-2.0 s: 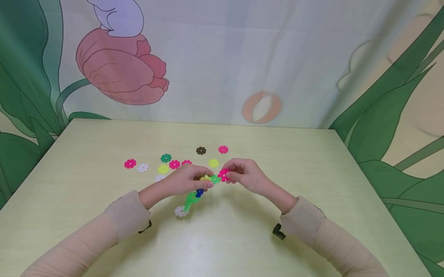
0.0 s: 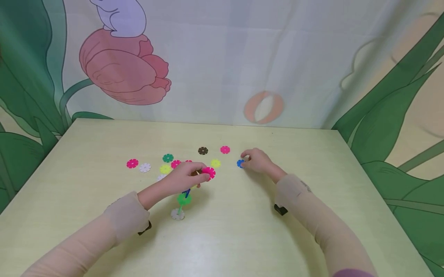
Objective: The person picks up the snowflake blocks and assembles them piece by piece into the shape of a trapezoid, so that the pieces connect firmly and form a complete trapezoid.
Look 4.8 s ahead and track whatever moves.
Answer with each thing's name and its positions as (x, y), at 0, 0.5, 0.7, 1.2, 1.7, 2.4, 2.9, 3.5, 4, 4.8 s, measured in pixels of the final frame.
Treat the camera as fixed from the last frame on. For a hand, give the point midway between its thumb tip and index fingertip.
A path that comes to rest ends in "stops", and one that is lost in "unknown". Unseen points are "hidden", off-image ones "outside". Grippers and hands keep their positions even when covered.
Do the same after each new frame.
multicolored snowflake block chain: (188, 192) (188, 193) (188, 193) (188, 195) (204, 179) (206, 183) (207, 185) (209, 183) (194, 174) (178, 169)
pink snowflake block: (210, 173) (210, 174) (211, 174) (212, 175) (215, 176) (215, 180) (215, 182) (214, 179) (198, 171) (182, 166)
light blue snowflake block: (241, 163) (242, 171) (241, 177) (233, 175) (227, 175) (226, 180) (225, 182) (223, 179) (207, 169) (192, 164)
left hand: (210, 175) (211, 175) (212, 176) (214, 176) (217, 178) (218, 181) (218, 181) (223, 177) (211, 169) (195, 164)
right hand: (239, 159) (240, 168) (238, 172) (230, 168) (225, 170) (224, 174) (222, 176) (223, 168) (225, 160) (216, 159)

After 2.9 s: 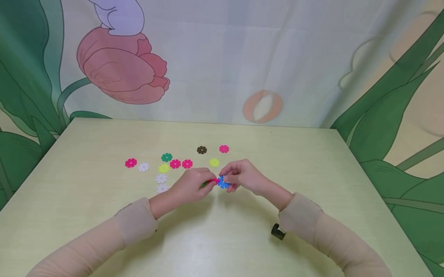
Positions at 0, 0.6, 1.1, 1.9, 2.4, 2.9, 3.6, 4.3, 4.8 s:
multicolored snowflake block chain: (206, 184) (208, 182) (193, 174) (177, 168) (178, 170) (184, 172) (195, 179) (197, 180) (187, 188)
pink snowflake block: (214, 182) (213, 179) (197, 171) (181, 166) (182, 167) (188, 171) (198, 178) (201, 179) (202, 173)
light blue snowflake block: (224, 182) (222, 179) (206, 168) (191, 163) (192, 165) (198, 169) (209, 177) (211, 178) (212, 172)
yellow snowflake block: (214, 162) (214, 162) (214, 162) (214, 162) (219, 167) (225, 176) (222, 172) (221, 176) (220, 169)
left hand: (217, 181) (222, 177) (209, 168) (194, 163) (195, 164) (202, 169) (211, 177) (214, 180) (215, 172)
right hand: (221, 175) (222, 168) (224, 160) (215, 158) (219, 166) (223, 172) (222, 167) (220, 172) (220, 165)

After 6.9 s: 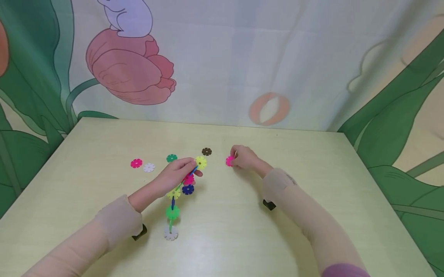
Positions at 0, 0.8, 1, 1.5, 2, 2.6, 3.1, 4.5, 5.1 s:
multicolored snowflake block chain: (177, 192) (195, 194) (197, 196) (199, 199) (202, 199) (202, 200) (202, 198) (207, 203) (201, 199)
pink snowflake block: (188, 179) (201, 178) (203, 179) (203, 183) (205, 182) (205, 182) (204, 180) (199, 195) (195, 189)
light blue snowflake block: (194, 170) (204, 169) (205, 170) (206, 173) (208, 172) (206, 172) (205, 170) hidden hidden
yellow snowflake block: (201, 162) (206, 158) (207, 159) (208, 161) (210, 162) (209, 160) (208, 160) (185, 181) (183, 174)
pink snowflake block: (230, 161) (217, 168) (216, 168) (215, 170) (215, 169) (214, 169) (213, 167) (196, 182) (194, 176)
left hand: (198, 166) (207, 160) (208, 160) (208, 162) (210, 161) (208, 160) (208, 159) (202, 180) (200, 174)
right hand: (230, 160) (220, 170) (219, 170) (218, 172) (218, 172) (215, 171) (214, 169) (216, 152) (207, 151)

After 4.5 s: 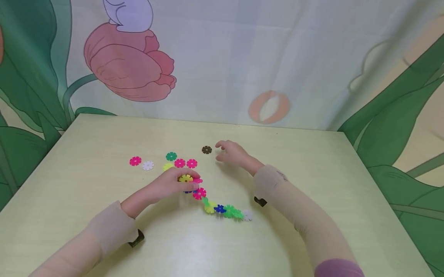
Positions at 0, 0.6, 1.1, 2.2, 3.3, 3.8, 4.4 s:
multicolored snowflake block chain: (207, 202) (201, 198) (202, 196) (214, 189) (218, 194) (192, 202) (167, 202)
pink snowflake block: (199, 194) (196, 188) (196, 187) (209, 182) (213, 188) (185, 194) (159, 193)
yellow snowflake block: (185, 180) (183, 173) (183, 171) (196, 168) (199, 176) (173, 177) (146, 176)
pink snowflake block: (197, 181) (195, 175) (195, 174) (207, 171) (208, 177) (183, 180) (157, 179)
brown snowflake block: (207, 149) (206, 150) (216, 161) (219, 173) (217, 177) (193, 182) (167, 179)
left hand: (202, 179) (200, 173) (201, 172) (213, 168) (218, 176) (195, 181) (171, 177)
right hand: (216, 151) (206, 149) (216, 161) (221, 169) (216, 173) (211, 163) (189, 182)

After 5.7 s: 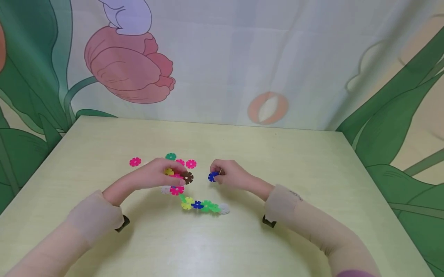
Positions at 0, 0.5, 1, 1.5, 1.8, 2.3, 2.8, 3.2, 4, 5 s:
multicolored snowflake block chain: (183, 199) (198, 195) (202, 196) (203, 197) (203, 197) (203, 201) (198, 202) (170, 205) (156, 199) (186, 195)
pink snowflake block: (177, 190) (192, 186) (196, 186) (198, 188) (197, 188) (197, 191) (191, 196) (163, 199) (148, 193) (179, 190)
light blue snowflake block: hidden hidden hidden hidden hidden hidden (184, 192) (156, 196) (139, 190) (172, 188)
yellow snowflake block: (169, 172) (183, 169) (186, 169) (187, 169) (188, 169) hidden hidden hidden hidden hidden
pink snowflake block: (178, 176) (192, 171) hidden hidden hidden hidden hidden hidden hidden hidden
brown snowflake block: (187, 178) (201, 173) (205, 173) (205, 173) (205, 174) (206, 176) (191, 177) (165, 180) (149, 173) (184, 172)
dark blue snowflake block: (214, 177) (217, 172) (217, 172) (217, 173) (215, 175) (215, 176) (205, 179) (179, 183) (164, 175) (196, 175)
pink snowflake block: (191, 164) (191, 164) (191, 164) (191, 164) (191, 164) (191, 164) (191, 164) (191, 164) (194, 167) (209, 173)
left hand: (190, 177) (203, 174) (206, 173) (207, 173) (207, 172) (208, 176) (207, 179) (183, 183) (169, 176) (198, 176)
right hand: (214, 174) (218, 172) (217, 172) (215, 173) (214, 173) (214, 174) (207, 178) (202, 172) (194, 166) (209, 169)

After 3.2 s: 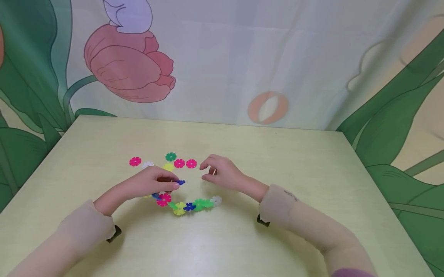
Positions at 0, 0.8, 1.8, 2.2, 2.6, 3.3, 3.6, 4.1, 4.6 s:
multicolored snowflake block chain: (171, 205) (156, 199) (187, 195) (190, 197) (190, 199) (154, 198) (121, 205) (116, 207) (144, 198)
pink snowflake block: (164, 199) (148, 193) (180, 190) (183, 191) (184, 193) (144, 194) (111, 201) (106, 202) (135, 194)
light blue snowflake block: (156, 196) (139, 190) (173, 188) (176, 188) (176, 190) (135, 193) (99, 199) (95, 202) (125, 193)
brown snowflake block: (166, 180) (150, 173) (184, 172) (187, 173) (188, 175) (149, 176) (116, 181) (112, 184) (139, 175)
dark blue snowflake block: (180, 182) (164, 175) (197, 175) (201, 177) (201, 179) (158, 177) (126, 183) (121, 186) (147, 176)
pink snowflake block: (191, 164) (194, 166) (210, 173) (210, 174) (209, 176) (168, 178) (135, 184) (131, 187) (157, 176)
white snowflake block: (167, 189) (167, 189) (167, 189) (167, 189) (167, 189) (167, 189) (167, 189) (168, 188) (202, 184)
left hand: (183, 183) (169, 175) (199, 176) (204, 177) (203, 178) (170, 182) (142, 184) (139, 185) (161, 178)
right hand: (203, 172) (195, 165) (210, 169) (211, 172) (209, 173) (187, 166) (176, 178) (175, 185) (206, 180)

